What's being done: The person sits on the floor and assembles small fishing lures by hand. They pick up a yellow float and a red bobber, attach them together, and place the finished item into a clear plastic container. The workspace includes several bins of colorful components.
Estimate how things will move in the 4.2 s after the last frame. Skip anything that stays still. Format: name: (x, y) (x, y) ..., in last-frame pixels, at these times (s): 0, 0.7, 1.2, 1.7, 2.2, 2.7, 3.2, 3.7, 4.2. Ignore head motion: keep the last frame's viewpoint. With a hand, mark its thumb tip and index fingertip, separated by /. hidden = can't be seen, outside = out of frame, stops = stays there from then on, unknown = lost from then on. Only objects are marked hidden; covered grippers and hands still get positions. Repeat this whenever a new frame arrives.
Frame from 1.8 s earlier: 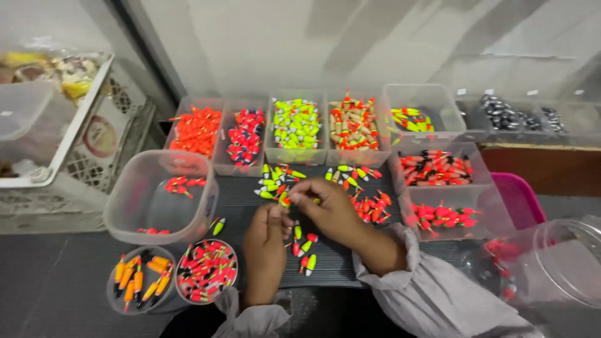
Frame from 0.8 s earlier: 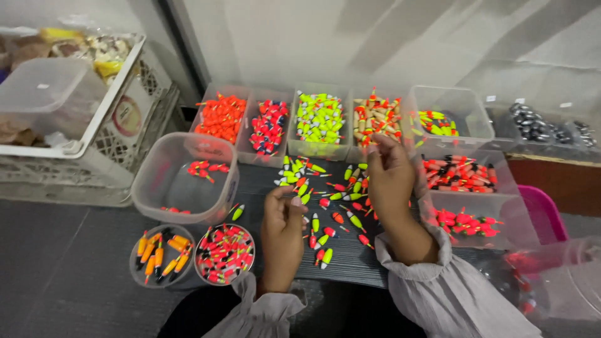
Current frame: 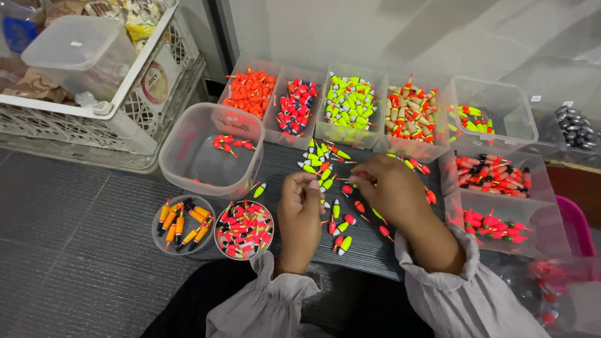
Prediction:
left hand: (314, 184)/(316, 178) (316, 186)/(316, 179) (311, 183)/(322, 180) (326, 190)/(327, 182) (319, 184)/(327, 180) (313, 180)/(324, 174) (319, 183)/(323, 173) (306, 183)/(309, 172) (316, 183)/(312, 165)
right hand: (356, 181)/(355, 172) (338, 189)/(336, 179) (337, 185)/(334, 174) (335, 181)/(336, 184) (338, 177)/(340, 180) (343, 173)/(342, 177) (345, 170)/(346, 171) (355, 143)/(357, 140) (338, 178)/(336, 168)

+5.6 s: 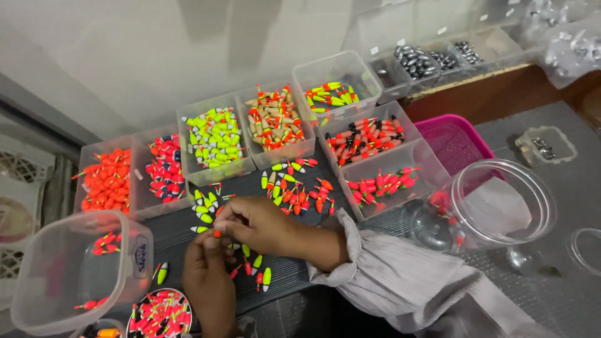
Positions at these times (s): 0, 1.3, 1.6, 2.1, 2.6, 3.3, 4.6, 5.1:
left hand: (209, 240)/(219, 234) (215, 245)/(215, 234) (213, 248)/(211, 238) (212, 253)/(212, 238) (229, 264)/(214, 241) (219, 251)/(223, 252) (215, 247)/(222, 248) (213, 254)/(222, 254)
right hand: (219, 226)/(221, 227) (324, 87)/(317, 88) (348, 71)/(354, 64) (328, 222)/(325, 207) (326, 219)/(324, 208) (226, 231)/(228, 231) (233, 222)/(241, 226) (236, 220)/(243, 222)

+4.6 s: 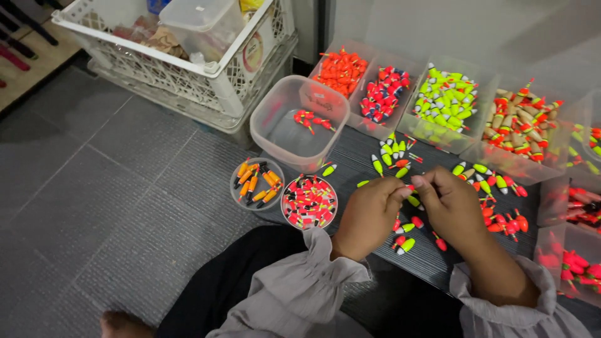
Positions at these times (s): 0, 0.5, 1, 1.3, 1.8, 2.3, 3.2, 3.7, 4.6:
small red bobber: (410, 188) (413, 187) (411, 192) (409, 189) (408, 195) (402, 203) (392, 218) (384, 202) hidden
left hand: (409, 187)/(407, 192) (410, 192)/(408, 197) (410, 197)/(400, 205) (405, 191)/(398, 203) (409, 200)/(403, 206) (409, 198)/(414, 198) (312, 200)/(304, 199) (365, 188)/(352, 175) (406, 188)/(399, 201)
right hand: (417, 179)/(417, 188) (422, 180)/(422, 186) (420, 180)/(422, 197) (418, 185)/(413, 193) (416, 187)/(428, 210) (418, 184)/(418, 203) (400, 220)/(398, 215) (392, 208)/(396, 204) (405, 192)/(402, 196)

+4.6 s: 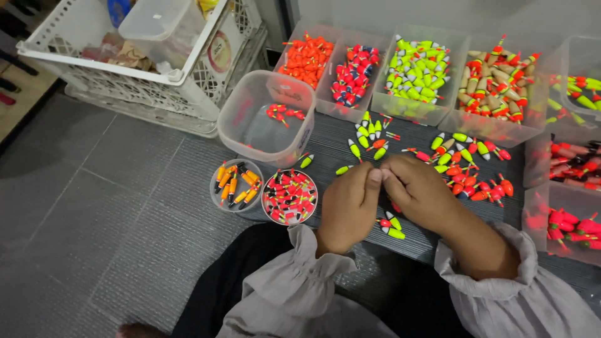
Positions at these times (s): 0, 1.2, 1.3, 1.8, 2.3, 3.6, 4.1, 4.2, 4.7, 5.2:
small red bobber: hidden (370, 172) (368, 171) (366, 174) (369, 173) (331, 157) (257, 134) (258, 139) (280, 137) (280, 137)
yellow float with white end: hidden hidden hidden hidden hidden (391, 183) (389, 179) (391, 181) (386, 174) (382, 174)
left hand: (376, 170)/(375, 184) (378, 171)/(384, 182) (377, 172)/(379, 183) (382, 178)/(380, 182) (373, 167)/(386, 182) (336, 164)/(333, 157) (252, 145)/(250, 136) (251, 145)/(249, 135) (375, 182)/(373, 156) (381, 177)/(383, 165)
right hand: (381, 174)/(380, 178) (388, 161)/(388, 177) (390, 162)/(393, 177) (391, 166)/(398, 180) (388, 163)/(385, 174) (403, 149)/(402, 158) (388, 188)/(387, 176) (388, 191)/(389, 177) (393, 179)/(391, 167) (414, 197)/(415, 192)

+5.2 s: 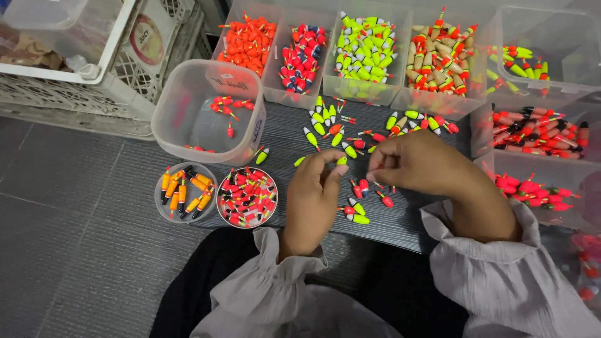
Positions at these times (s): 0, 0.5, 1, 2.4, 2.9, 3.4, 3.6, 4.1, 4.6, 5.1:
yellow float with white end: (341, 161) (339, 162) (363, 213) (327, 161) (329, 158) (330, 160) (331, 162) (334, 163) (332, 160) (334, 158)
red bobber with stem: (386, 200) (386, 200) (367, 230) hidden hidden hidden hidden hidden hidden hidden
left hand: (340, 165)/(340, 151) (342, 163)/(339, 155) (367, 222)/(365, 226) (330, 164)/(332, 150) (319, 160)/(332, 151) (322, 160)/(333, 153) (324, 161)/(335, 157) (326, 160)/(336, 159) (323, 159)/(334, 164) (330, 161)/(334, 159)
right hand: (375, 180)/(375, 175) (368, 183)/(376, 179) (371, 179)/(372, 179) (357, 137)/(357, 131) (347, 159)/(347, 135) (349, 157)/(354, 145) (349, 160)/(352, 151) (347, 162)/(350, 142) (344, 151)/(344, 152) (345, 149)/(346, 151)

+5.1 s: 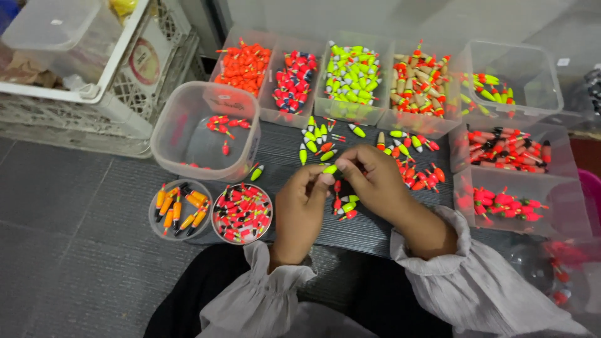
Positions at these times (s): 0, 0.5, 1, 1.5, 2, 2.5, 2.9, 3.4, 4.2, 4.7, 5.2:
yellow float with white end: (331, 170) (330, 172) (335, 173) (333, 172) (331, 174) (331, 171) (331, 173) (374, 193) (374, 193) hidden hidden
left hand: (326, 173)/(329, 172) (324, 174)/(332, 175) (324, 171)/(331, 192) (320, 169)/(329, 171) (332, 176)/(330, 177) (327, 174)/(334, 173) (321, 171)/(332, 182) (314, 173)/(320, 169) (308, 176)/(318, 174) (312, 176)/(320, 175) (333, 183)/(333, 178)
right hand: (340, 162)/(340, 164) (339, 163)/(339, 168) (341, 165)/(343, 170) (340, 164)/(343, 170) (337, 166)/(338, 173) (339, 164)/(338, 172) (336, 164)/(336, 170) (369, 138)/(363, 147) (407, 157)/(414, 153) (343, 182)/(336, 171) (343, 177)/(342, 185)

